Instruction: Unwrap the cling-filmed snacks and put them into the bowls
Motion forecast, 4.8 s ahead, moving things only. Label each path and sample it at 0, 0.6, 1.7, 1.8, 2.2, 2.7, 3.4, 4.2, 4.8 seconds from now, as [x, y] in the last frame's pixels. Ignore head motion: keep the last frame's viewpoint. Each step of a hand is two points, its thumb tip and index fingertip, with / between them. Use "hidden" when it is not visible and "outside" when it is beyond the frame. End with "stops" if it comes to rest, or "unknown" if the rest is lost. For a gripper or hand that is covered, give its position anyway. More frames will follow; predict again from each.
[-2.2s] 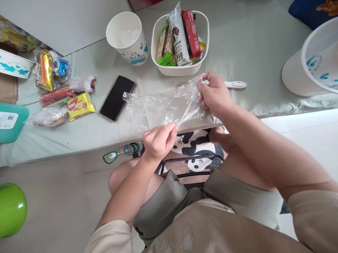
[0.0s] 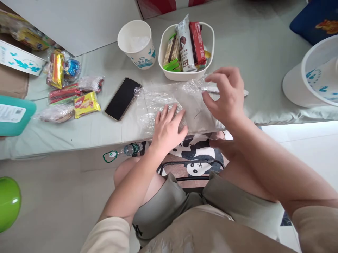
clear cling film sheet: [177, 105] [172, 112] [186, 99] [186, 101] [188, 103] [183, 103] [179, 116] [182, 126] [187, 125]
left hand: [184, 125]/[184, 110] [187, 125]/[186, 107] [193, 119]/[177, 94] [192, 121]/[178, 96] [195, 125]/[185, 103] [193, 126]/[189, 104] [214, 133]/[218, 126] [145, 131]/[144, 140] [158, 122]/[158, 113]
right hand: [205, 92]/[204, 83] [206, 118]/[206, 120] [222, 101]/[225, 99] [227, 101]/[227, 94] [214, 80]/[226, 54] [211, 79]/[205, 77] [204, 122]/[200, 124] [216, 134]/[218, 138] [223, 117]/[222, 123]

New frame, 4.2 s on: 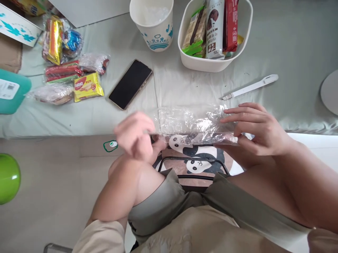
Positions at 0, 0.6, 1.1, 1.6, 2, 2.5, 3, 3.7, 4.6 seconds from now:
clear cling film sheet: [194, 123] [201, 122] [190, 119] [186, 104] [191, 101] [188, 104] [188, 106] [199, 135] [198, 112]
left hand: [156, 125]/[153, 134] [168, 116]/[170, 105] [163, 102]/[157, 89] [151, 76]/[149, 94] [137, 75]/[141, 93] [134, 81]/[139, 93] [139, 80]/[139, 94] [157, 85]/[155, 94] [173, 78]/[190, 98]
right hand: [235, 137]/[237, 141] [253, 118]/[246, 126] [216, 109]/[214, 106] [218, 105]/[222, 107] [243, 88]/[241, 88] [238, 97]/[236, 95] [233, 89]/[242, 90] [200, 111]/[189, 93] [208, 86]/[210, 91]

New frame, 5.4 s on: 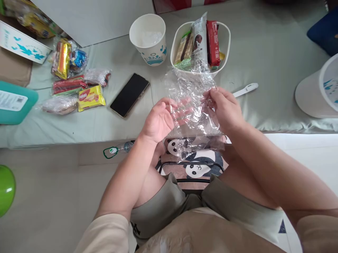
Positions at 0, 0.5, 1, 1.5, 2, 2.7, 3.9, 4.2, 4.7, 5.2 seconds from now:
clear cling film sheet: [193, 111] [193, 109] [183, 105] [182, 100] [188, 99] [187, 108] [181, 116] [182, 116] [185, 115] [182, 123]
left hand: [168, 100]/[173, 108] [172, 99]/[173, 106] [172, 100]/[163, 105] [169, 97]/[159, 101] [179, 115]/[178, 114] [186, 124]/[177, 115] [172, 105]/[169, 95] [173, 104]/[170, 96] [171, 101]/[172, 96] [164, 94]/[174, 99]
right hand: [207, 85]/[205, 98] [206, 83]/[201, 95] [195, 98]/[196, 95] [196, 103]/[201, 84] [206, 95]/[207, 88] [205, 118]/[204, 106] [194, 109]/[197, 104] [199, 105]/[201, 105] [206, 99]/[205, 94] [199, 115]/[202, 95]

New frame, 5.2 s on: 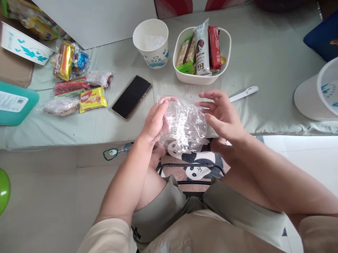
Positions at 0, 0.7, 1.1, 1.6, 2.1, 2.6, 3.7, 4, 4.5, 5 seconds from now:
clear cling film sheet: [184, 124] [193, 124] [191, 125] [188, 123] [188, 134] [188, 110] [187, 114] [188, 110] [186, 109] [187, 112]
left hand: [167, 96]/[176, 102] [179, 101]/[178, 107] [180, 106]/[174, 102] [175, 100]/[173, 108] [187, 110]/[185, 116] [185, 106]/[178, 110] [173, 116]/[175, 113] [172, 117]/[172, 123] [169, 107]/[164, 115] [168, 104]/[164, 109]
right hand: [201, 117]/[204, 97] [206, 101]/[207, 102] [207, 102]/[206, 105] [215, 102]/[208, 106] [195, 134]/[192, 118] [195, 113]/[198, 111] [199, 123]/[197, 118] [200, 116]/[202, 118] [205, 104]/[206, 100] [180, 132]/[180, 114]

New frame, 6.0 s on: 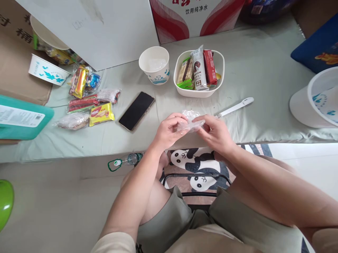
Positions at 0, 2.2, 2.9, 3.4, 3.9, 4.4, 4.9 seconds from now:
white utility knife: [234, 108] [234, 108] [234, 108] [234, 108] [237, 103] [200, 120] [224, 110]
cling-filmed dark red snack: [108, 96] [108, 96] [157, 100] [196, 112] [198, 108] [188, 102] [184, 107]
left hand: [193, 128]/[187, 129] [132, 98]/[134, 120] [142, 101]/[141, 106] [199, 117]/[190, 101] [198, 107]/[192, 98] [184, 101]/[180, 94] [178, 107]/[179, 95]
right hand: [193, 125]/[194, 127] [103, 83]/[106, 75] [149, 111]/[153, 90] [209, 119]/[204, 106] [230, 111]/[232, 110] [197, 125]/[201, 133] [221, 111]/[221, 109]

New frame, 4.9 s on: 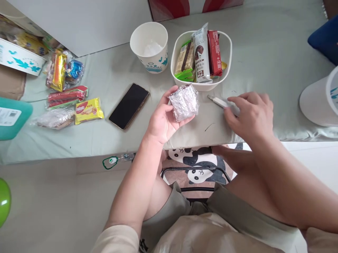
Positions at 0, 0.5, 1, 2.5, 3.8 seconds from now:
white utility knife: [228, 106] [235, 109] stops
cling-filmed dark red snack: [184, 103] [203, 124] [179, 105] [202, 111] [193, 118]
left hand: [177, 104]/[178, 88] [205, 123]/[206, 111] [173, 98]/[174, 90] [197, 108]/[194, 100] [154, 128]/[159, 124]
right hand: [225, 108]/[224, 105] [210, 116]/[208, 115] [208, 136]/[205, 140] [222, 105]/[223, 114] [203, 122]/[204, 110]

